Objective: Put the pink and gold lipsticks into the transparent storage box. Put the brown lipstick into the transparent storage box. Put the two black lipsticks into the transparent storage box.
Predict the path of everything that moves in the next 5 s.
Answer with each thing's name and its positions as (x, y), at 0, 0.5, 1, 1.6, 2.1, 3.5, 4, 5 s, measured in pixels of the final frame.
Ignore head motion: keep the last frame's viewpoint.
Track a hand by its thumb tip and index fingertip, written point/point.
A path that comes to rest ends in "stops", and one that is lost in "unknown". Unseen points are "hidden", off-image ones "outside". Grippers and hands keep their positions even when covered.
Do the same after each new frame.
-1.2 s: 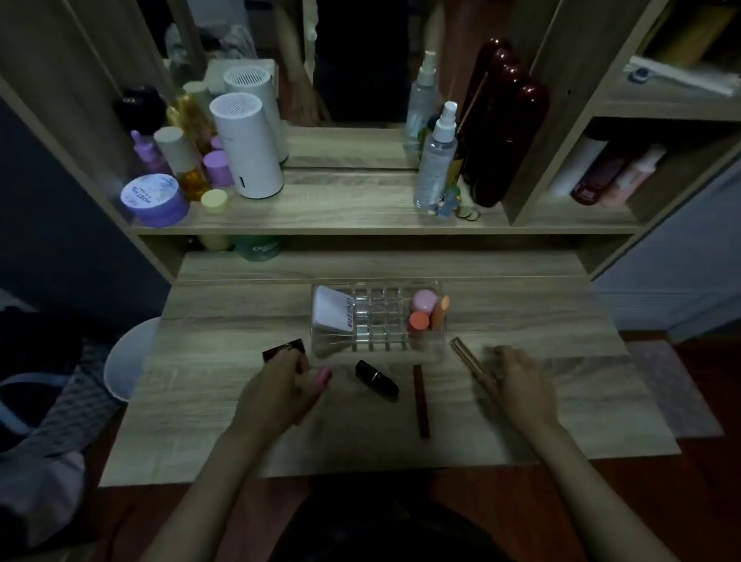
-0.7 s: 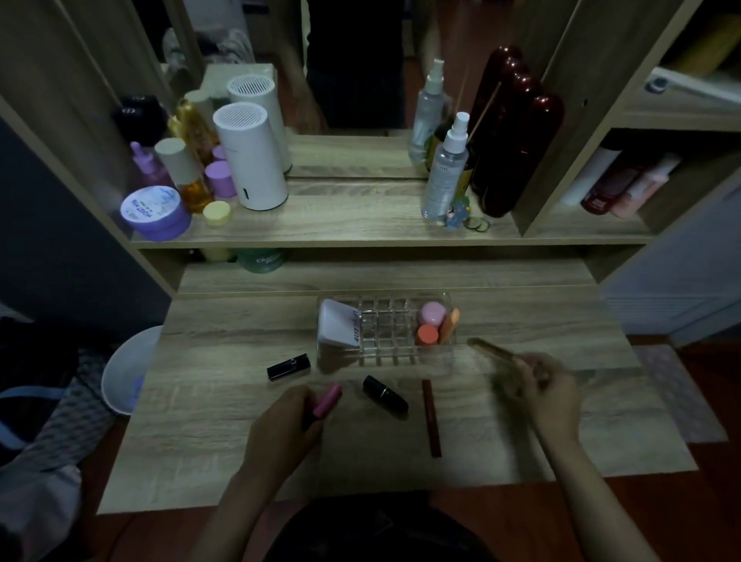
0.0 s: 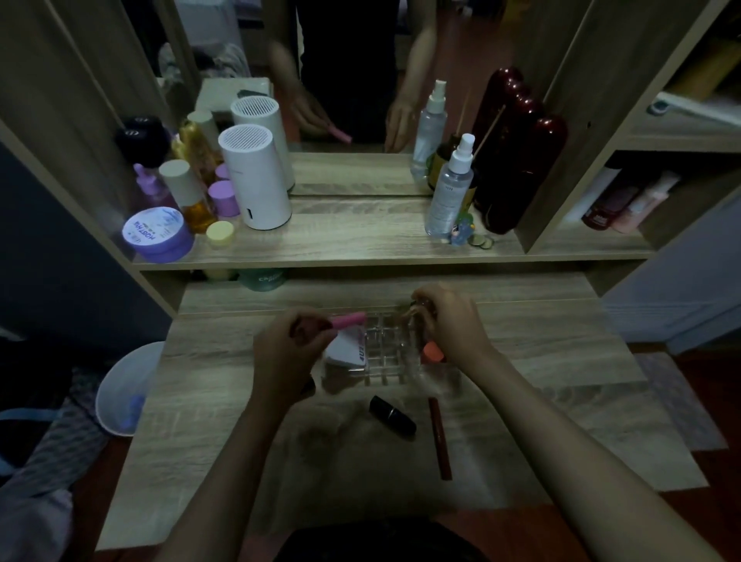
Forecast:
pink lipstick: (344, 321) (366, 310) (372, 312) (381, 315) (374, 313) stops
gold lipstick: (413, 313) (393, 310) stops
slim brown lipstick: (440, 438) (440, 438) (440, 438) (442, 422) (453, 414) (409, 319) (412, 319) hidden
black lipstick with silver band: (288, 390) (288, 390) (288, 390) (288, 390) (288, 390) (293, 387) (298, 355) (361, 328)
black lipstick: (393, 416) (393, 416) (393, 416) (393, 416) (393, 416) (393, 416) (393, 416) (409, 323)
left hand: (330, 335)/(322, 318) (373, 314)/(372, 299) (375, 313)/(376, 304) (393, 322)/(388, 297) (387, 314)/(380, 293) (294, 395)/(293, 377) (293, 365)/(270, 334) (366, 339)/(365, 318)
right hand: (424, 307)/(413, 295) (400, 310)/(395, 303) (424, 331)/(420, 300) (437, 423)/(434, 397) (445, 407)/(434, 368) (412, 328)/(405, 307) (405, 384)/(405, 363) (412, 328)/(409, 317)

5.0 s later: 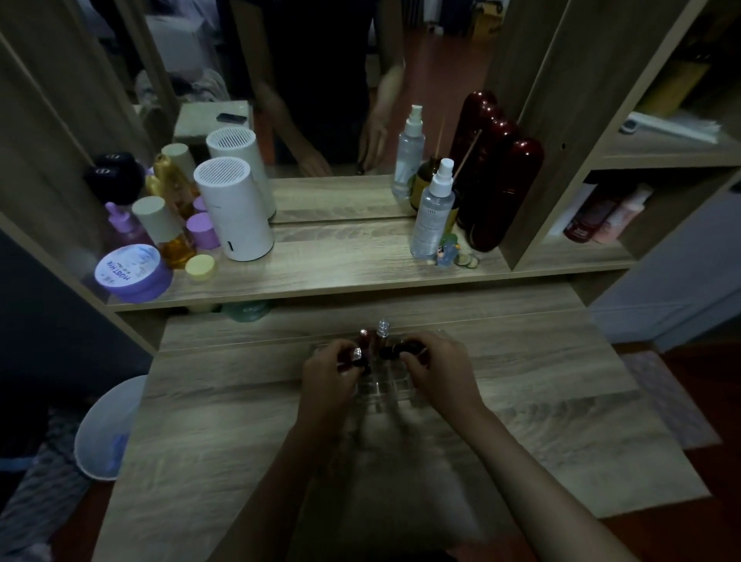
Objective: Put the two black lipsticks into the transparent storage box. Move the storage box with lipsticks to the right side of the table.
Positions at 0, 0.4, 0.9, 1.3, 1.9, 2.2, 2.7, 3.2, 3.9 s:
black lipstick: (401, 350) (390, 353) (388, 353) (382, 355) stops
left hand: (357, 368)/(355, 346) (364, 373)/(365, 354) (374, 369)/(367, 347) (380, 339)/(380, 309) (382, 331)/(382, 320) (378, 335)/(378, 318) (358, 331)/(355, 307) (289, 350)/(293, 344) (307, 364)/(340, 375)
right hand: (404, 356)/(400, 343) (386, 356)/(387, 349) (385, 357)/(388, 351) (410, 343)/(406, 328) (402, 326)/(401, 325) (397, 334)/(398, 327) (415, 316)/(413, 287) (478, 320)/(462, 320) (473, 348)/(441, 358)

